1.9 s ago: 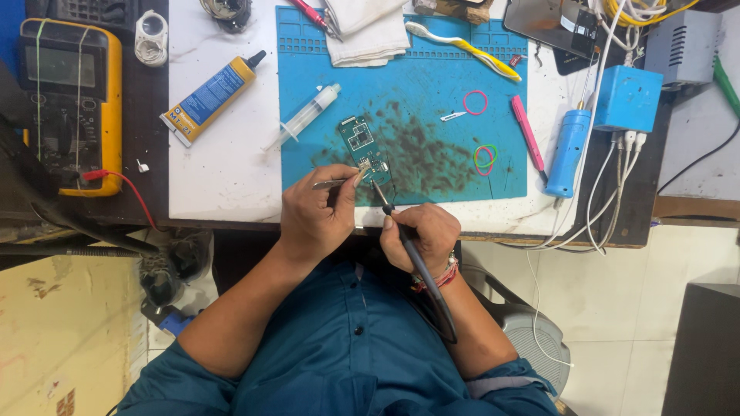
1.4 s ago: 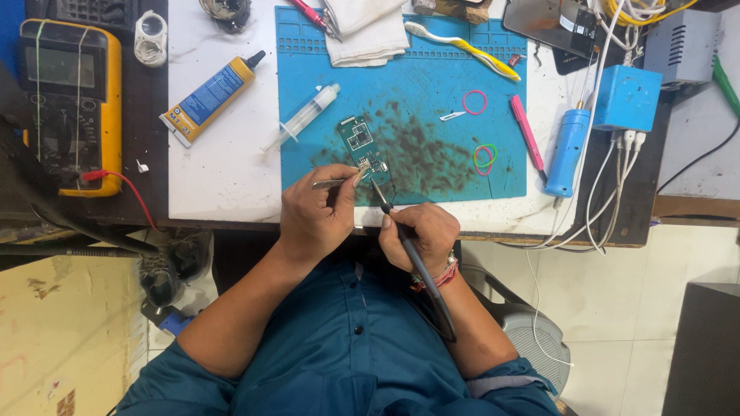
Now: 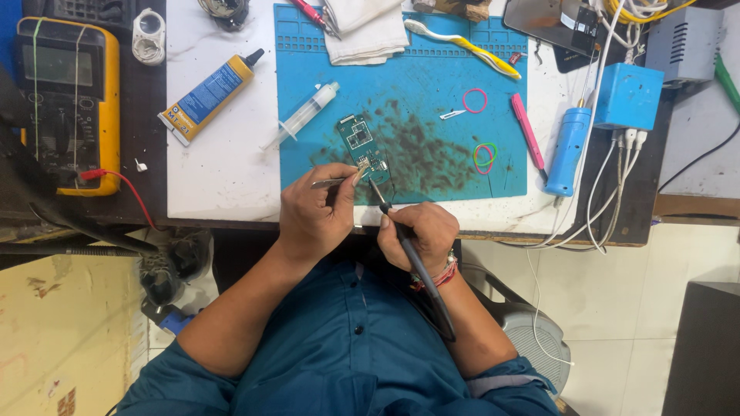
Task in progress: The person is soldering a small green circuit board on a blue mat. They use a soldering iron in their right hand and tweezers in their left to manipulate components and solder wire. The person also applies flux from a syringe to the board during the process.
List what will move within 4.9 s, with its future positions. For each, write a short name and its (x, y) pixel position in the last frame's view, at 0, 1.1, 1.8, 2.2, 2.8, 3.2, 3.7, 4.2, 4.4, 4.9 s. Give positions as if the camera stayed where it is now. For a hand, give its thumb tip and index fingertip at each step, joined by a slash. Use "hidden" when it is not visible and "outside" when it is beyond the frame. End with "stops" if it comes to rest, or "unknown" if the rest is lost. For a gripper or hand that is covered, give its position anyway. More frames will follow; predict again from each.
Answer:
black soldering iron: (401, 233) (421, 232) (431, 220) (436, 219) (413, 150) (404, 148) (403, 147) (444, 161) (436, 184) (413, 212)
metal tweezers: (339, 179) (383, 220) (419, 211) (420, 198) (399, 141) (394, 137) (394, 137) (433, 149) (421, 166) (391, 186)
clear flux syringe: (303, 113) (303, 113) (303, 113) (315, 107) (315, 132) (317, 130) (317, 130) (293, 93) (276, 88) (276, 88)
left hand: (356, 175)/(348, 171) (397, 224)/(390, 205) (324, 135)/(308, 100) (318, 124)/(307, 102) (330, 138)/(313, 120) (330, 137)/(312, 121) (331, 137)/(314, 121) (303, 107)/(288, 76) (363, 167)/(358, 143) (368, 185)/(381, 170)
right hand: (387, 215)/(396, 216) (383, 223)/(412, 211) (399, 201)/(418, 195) (407, 197)/(423, 189) (375, 144)/(396, 125) (366, 139)/(385, 123) (367, 139)/(384, 123) (413, 147)/(429, 134) (404, 160)/(422, 156) (378, 193)/(400, 177)

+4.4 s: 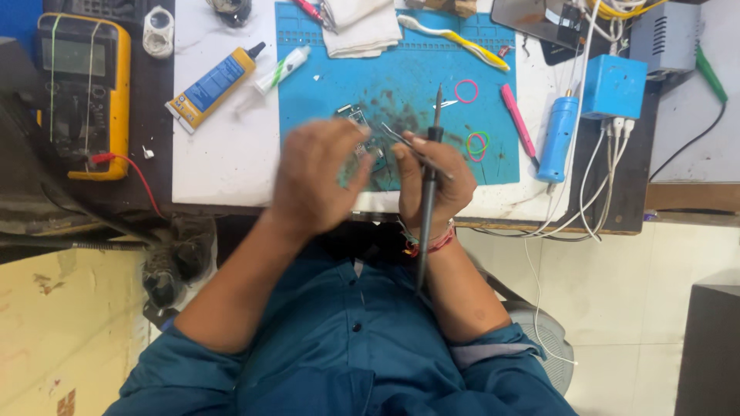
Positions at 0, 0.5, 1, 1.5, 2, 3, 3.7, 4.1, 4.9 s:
black soldering iron: (431, 169) (410, 197) (430, 207) (407, 223) stops
metal tweezers: (417, 153) (389, 173) (337, 155) (344, 171) stops
left hand: (362, 155)/(358, 129) (367, 173)/(379, 157) (356, 162)/(352, 153) (361, 168)/(350, 166) stops
right hand: (401, 147)/(418, 142) (377, 179)/(397, 163) (417, 189)/(424, 167) (393, 202)/(403, 197) (386, 205)/(395, 201) stops

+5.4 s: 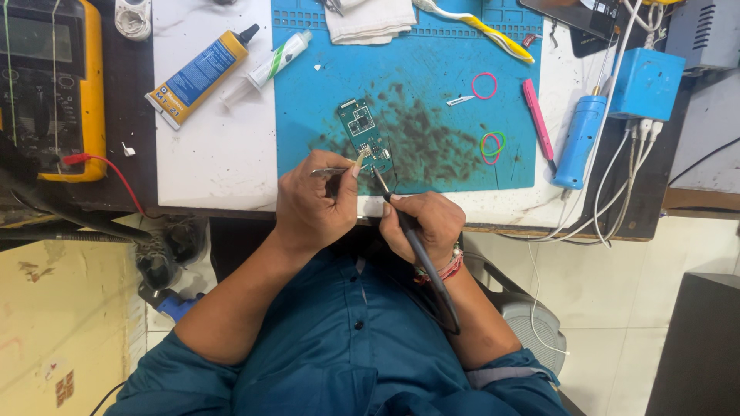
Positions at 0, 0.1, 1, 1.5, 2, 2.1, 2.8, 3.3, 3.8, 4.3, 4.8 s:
black soldering iron: (406, 224) (405, 224) (398, 182) (423, 193) (406, 216) stops
small green circuit board: (364, 135) (364, 135) (354, 132) (349, 135) stops
right hand: (387, 205)/(396, 201) (387, 205)/(396, 201) (368, 173)/(386, 143) (408, 179)/(423, 160) (387, 195)/(398, 193) stops

